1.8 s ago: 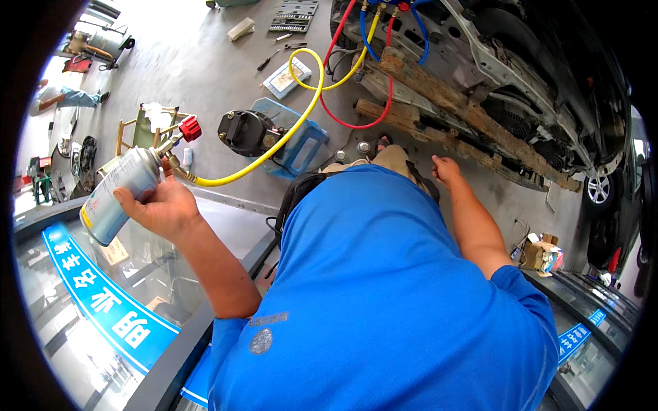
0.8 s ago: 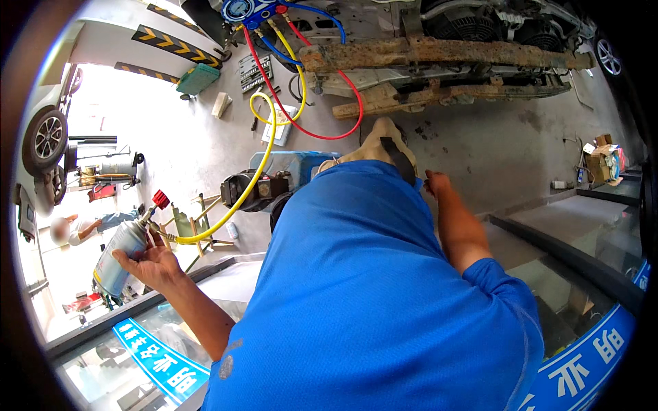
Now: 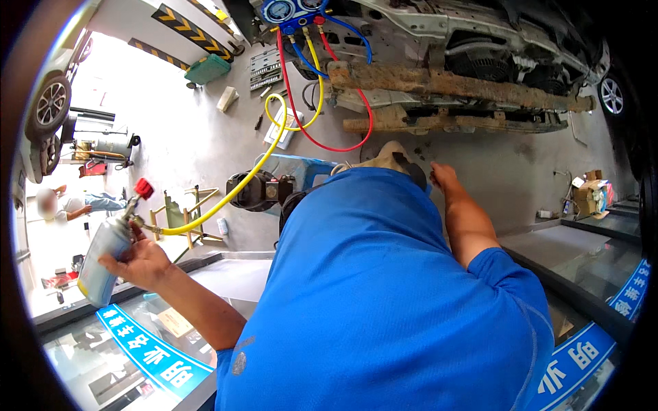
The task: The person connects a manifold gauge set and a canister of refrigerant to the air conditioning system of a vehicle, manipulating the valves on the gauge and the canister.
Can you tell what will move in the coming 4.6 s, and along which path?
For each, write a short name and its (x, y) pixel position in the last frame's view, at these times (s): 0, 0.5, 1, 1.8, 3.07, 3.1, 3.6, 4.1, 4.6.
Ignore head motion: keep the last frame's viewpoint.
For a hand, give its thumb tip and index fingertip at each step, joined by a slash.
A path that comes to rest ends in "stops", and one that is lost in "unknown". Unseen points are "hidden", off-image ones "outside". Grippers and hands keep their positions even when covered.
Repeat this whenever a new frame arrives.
silver refrigerant canister with red tap valve: (105, 260) (88, 324) (89, 309) (86, 284) (89, 271) (88, 269) (86, 262) (86, 260) (88, 255)
yellow charging hose: (279, 136) (241, 128) (240, 113) (249, 118) stops
left hand: (101, 258)/(100, 241) (82, 321)/(79, 314) (81, 308)/(84, 295) (78, 280)/(84, 273) (83, 263)/(84, 260) (82, 262)/(83, 259) (78, 256)/(82, 254) (80, 254)/(84, 254) (82, 247)/(84, 251)
right hand: (432, 164)/(433, 170) (410, 120)/(413, 127) (418, 135)/(423, 141) (418, 149)/(422, 154) stops

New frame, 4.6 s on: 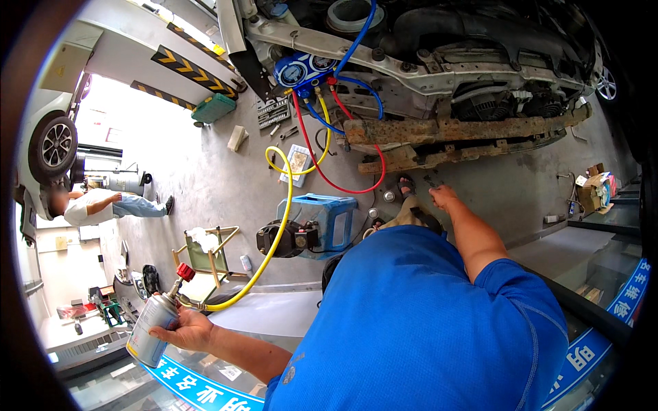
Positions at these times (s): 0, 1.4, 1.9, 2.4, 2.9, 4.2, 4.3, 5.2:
silver refrigerant canister with red tap valve: (152, 329) (165, 330) (187, 364) (192, 372) (181, 363) (180, 353) (173, 362) (191, 315)
yellow charging hose: (289, 195) (286, 197) (280, 195) (272, 213) (275, 209) (286, 198) stops
left hand: (151, 328)/(143, 323) (166, 328)/(159, 320) (186, 360)/(181, 359) (190, 367)/(187, 368) (180, 363)/(173, 352) (183, 352)/(168, 345) (176, 363)/(159, 356) (194, 301)/(178, 319)
right hand: (430, 188)/(433, 197) (398, 143)/(400, 144) (330, 106)/(339, 96) (315, 119)/(318, 119) (325, 129)/(326, 131) (357, 114)/(360, 111) (359, 119)/(362, 113) (359, 131)/(362, 127)

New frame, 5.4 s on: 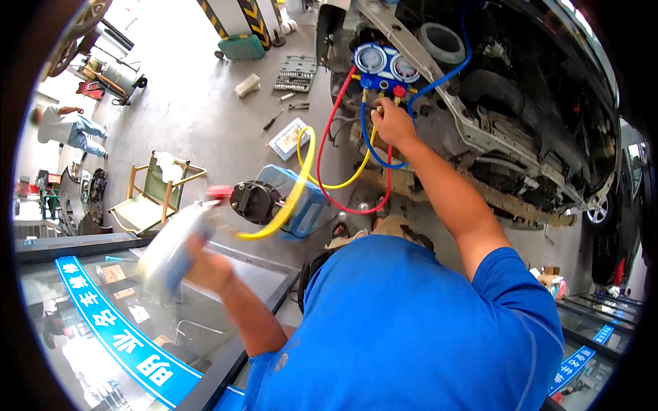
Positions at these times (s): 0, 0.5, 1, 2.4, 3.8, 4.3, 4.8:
silver refrigerant canister with red tap valve: (175, 252) (278, 159) (420, 120) (169, 213) (215, 244) (217, 242) (259, 203)
yellow charging hose: (311, 154) (341, 155) (260, 194) (299, 234) (327, 208) (333, 212) (366, 180)
left hand: (187, 232)/(156, 239) (299, 196)/(243, 161) (361, 242)/(349, 212) (217, 250)/(215, 182) (233, 255)/(228, 230) (232, 252)/(229, 231) (271, 217)/(271, 199)
right hand: (376, 109)/(380, 103) (271, 206)/(269, 145) (493, 145)/(434, 49) (326, 143)/(327, 138) (367, 73)/(371, 88) (332, 114)/(334, 133) (321, 219)/(319, 206)

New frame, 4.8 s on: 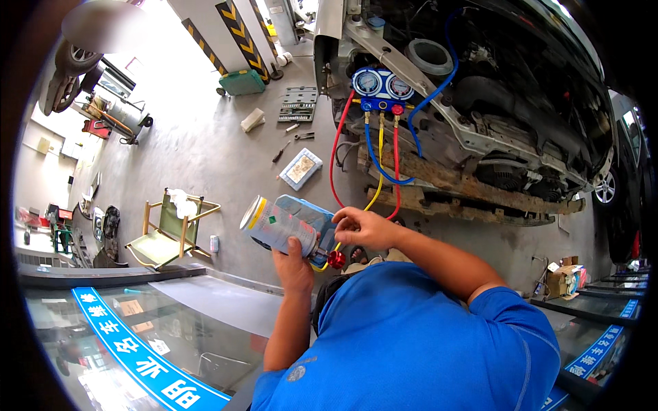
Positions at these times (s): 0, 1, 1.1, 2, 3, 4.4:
silver refrigerant canister with red tap valve: (280, 227) (337, 209) (345, 195) (322, 168) (291, 259) (334, 271)
yellow charging hose: (376, 195) (382, 192) (383, 192) (350, 233) (364, 227) (376, 220)
left hand: (292, 238)/(290, 223) (337, 244)/(332, 225) (343, 248)/(338, 232) (355, 243)/(347, 222) (336, 273)/(341, 264) (340, 280)/(338, 281)
right hand: (339, 236)/(336, 226) (348, 247)/(343, 220) (355, 227)/(350, 209) (351, 217)/(344, 216) (330, 283)/(319, 268) (459, 243)/(461, 236)

